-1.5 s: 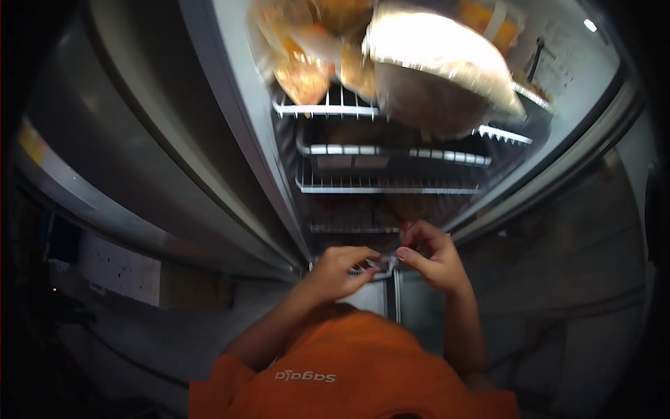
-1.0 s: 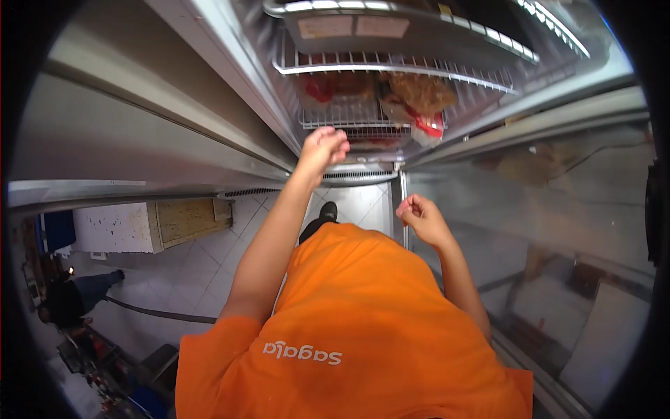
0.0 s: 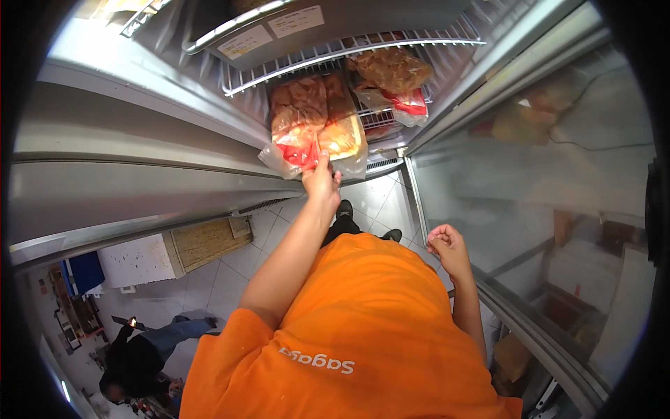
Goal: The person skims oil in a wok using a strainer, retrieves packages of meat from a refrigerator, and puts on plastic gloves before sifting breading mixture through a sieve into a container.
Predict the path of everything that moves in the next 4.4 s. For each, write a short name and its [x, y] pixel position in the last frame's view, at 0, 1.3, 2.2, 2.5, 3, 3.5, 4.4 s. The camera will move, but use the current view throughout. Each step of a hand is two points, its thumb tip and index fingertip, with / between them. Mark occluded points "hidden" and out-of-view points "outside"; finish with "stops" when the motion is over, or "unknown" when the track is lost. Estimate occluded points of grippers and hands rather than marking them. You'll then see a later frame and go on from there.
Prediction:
metal tray with bagged marinated meat: [315, 120] [309, 125] [311, 165] [307, 227] [307, 252] [289, 259] [281, 261]
left hand: [326, 148]/[319, 151] [326, 150]/[328, 145] [317, 200]/[316, 187] [317, 263]/[316, 248] [316, 280]/[312, 271] [297, 286]/[296, 274] [296, 284]/[292, 273]
right hand: [431, 233]/[432, 233] [384, 74]/[397, 47] [407, 193]/[418, 175] [385, 202]/[387, 192] [375, 122]/[371, 123] [385, 111]/[385, 109] [421, 196]/[417, 194]

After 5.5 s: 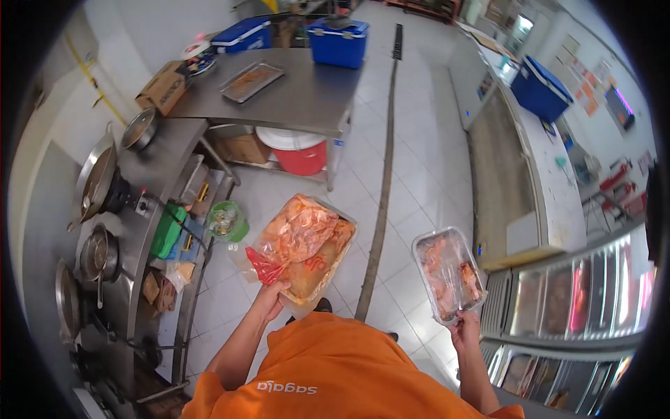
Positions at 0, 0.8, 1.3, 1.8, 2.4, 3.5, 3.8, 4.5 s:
metal tray with bagged marinated meat: [305, 247] [308, 247] [301, 184] [278, 178] stops
plastic-wrapped tray of chicken pieces: [448, 274] [426, 240] [391, 192] [394, 195] [394, 195] [394, 195] [394, 195] hidden
large metal pan of breading flour: hidden hidden hidden [208, 213] [211, 219] [191, 327] [162, 353] [90, 291]
left hand: [310, 301]/[310, 282] [303, 288]/[302, 270] [304, 220]/[302, 214] [203, 218]/[211, 224] [225, 219]/[227, 223] [211, 378]/[212, 375] [187, 412]/[188, 408] [194, 418]/[198, 418]
right hand: [477, 322]/[477, 316] [434, 277]/[437, 276] [390, 234]/[389, 233] [318, 257]/[336, 249] [336, 329]/[356, 319] [243, 322]/[244, 320] [219, 362]/[221, 361] [143, 252]/[150, 246]

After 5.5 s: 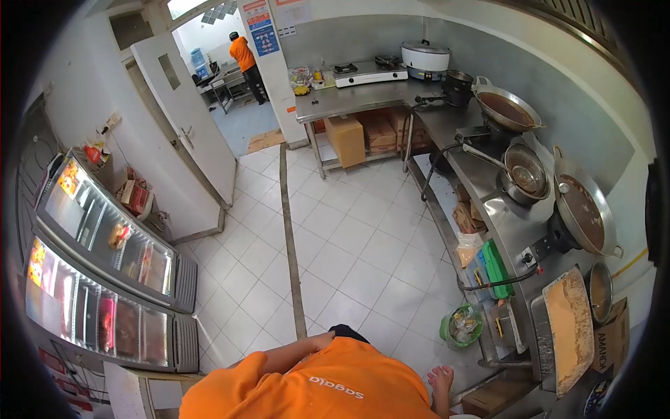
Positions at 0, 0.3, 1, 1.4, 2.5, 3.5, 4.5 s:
clear plastic glove: hidden hidden [261, 326] [299, 293] [295, 294] [327, 292] [297, 288]
left hand: [346, 342]/[350, 338] [320, 344]/[323, 340] [265, 325]/[267, 326] [295, 292]/[299, 289] [272, 279]/[275, 286] [300, 291]/[300, 292] [291, 284]/[292, 286]
right hand: [437, 364]/[442, 363] [418, 360]/[425, 359] [378, 337]/[383, 334] [299, 290]/[300, 274] [309, 294]/[308, 294] [340, 274]/[343, 272] [318, 289]/[321, 282]

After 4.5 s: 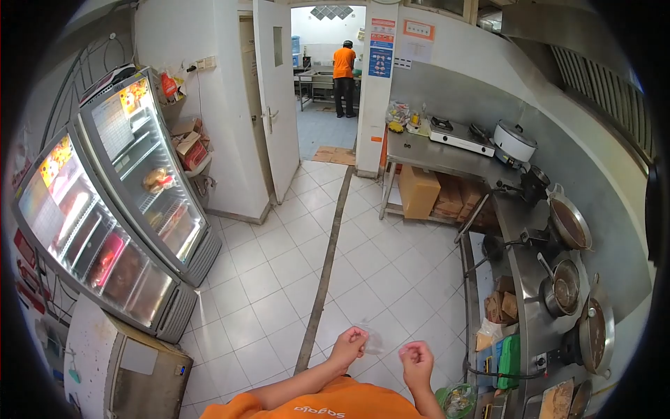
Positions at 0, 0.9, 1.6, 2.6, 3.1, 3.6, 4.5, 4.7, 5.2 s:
clear plastic glove: [375, 340] [411, 328] [407, 341] [419, 323] [413, 321] [424, 333] [466, 352] [445, 380] [483, 396]
left hand: [367, 333]/[368, 335] [413, 358]/[410, 355] [394, 344]/[393, 340] [401, 352]/[392, 342] [406, 354]/[403, 349] [417, 357]/[417, 355] [430, 371]/[430, 374] [417, 349]/[420, 355] [402, 365]/[397, 370]
right hand: [398, 349]/[403, 342] [434, 327]/[413, 320] [415, 338]/[402, 333] [431, 327]/[409, 319] [422, 322]/[403, 314] [444, 326]/[424, 314] [509, 346]/[486, 310] [471, 350]/[425, 344] [518, 377]/[467, 347]

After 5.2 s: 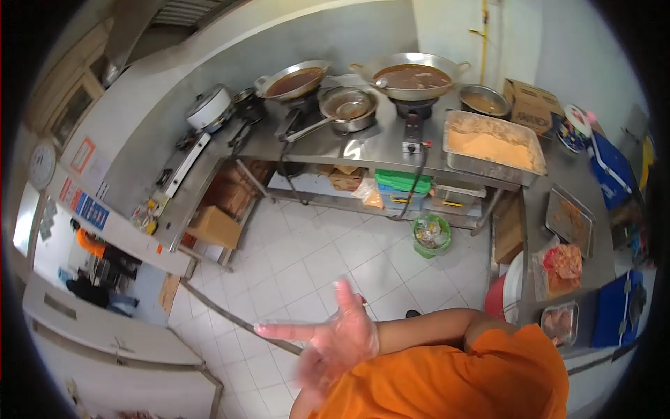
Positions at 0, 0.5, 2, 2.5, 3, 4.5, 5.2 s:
clear plastic glove: [337, 337] [409, 278] [354, 316] [353, 295] [351, 282] [372, 311] [419, 304]
clear plastic glove: hidden hidden [305, 362] [304, 317] [311, 310] [330, 313] [385, 305]
left hand: [349, 320]/[355, 323] [358, 383]/[365, 383] [292, 353]/[288, 361] [278, 325]/[259, 325] [306, 323]/[296, 318] [333, 316]/[324, 308] [382, 302]/[376, 295]
right hand: [334, 286]/[264, 344] [389, 269]/[388, 277] [328, 318]/[326, 301] [324, 300]/[321, 284] [323, 293]/[318, 276] [340, 312]/[341, 303] [399, 298]/[398, 281]

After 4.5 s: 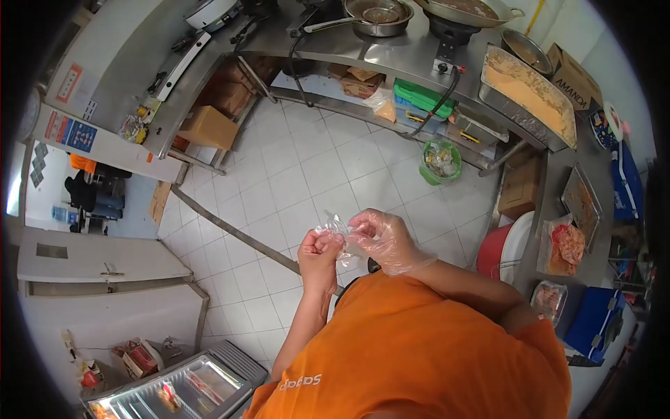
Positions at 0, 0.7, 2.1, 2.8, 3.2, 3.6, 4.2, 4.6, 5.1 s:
clear plastic glove: [389, 241] [436, 240] [535, 172] [546, 99] [550, 79] [554, 100] [560, 114] stops
clear plastic glove: [337, 235] [400, 233] [522, 127] [520, 77] [526, 72] [552, 78] [556, 80] [551, 82] [552, 88]
left hand: [339, 238]/[330, 227] [396, 228]/[391, 220] [512, 138]/[514, 134] [525, 85]/[528, 81] [520, 77]/[523, 86] [537, 74]/[541, 81] [548, 75]/[550, 77] [550, 77]/[545, 80] [556, 84]/[551, 88]
right hand: [352, 236]/[353, 225] [415, 227]/[417, 208] [527, 147]/[526, 150] [528, 88]/[527, 82] [535, 65]/[537, 59] [544, 83]/[544, 82] [553, 93]/[551, 94] stops

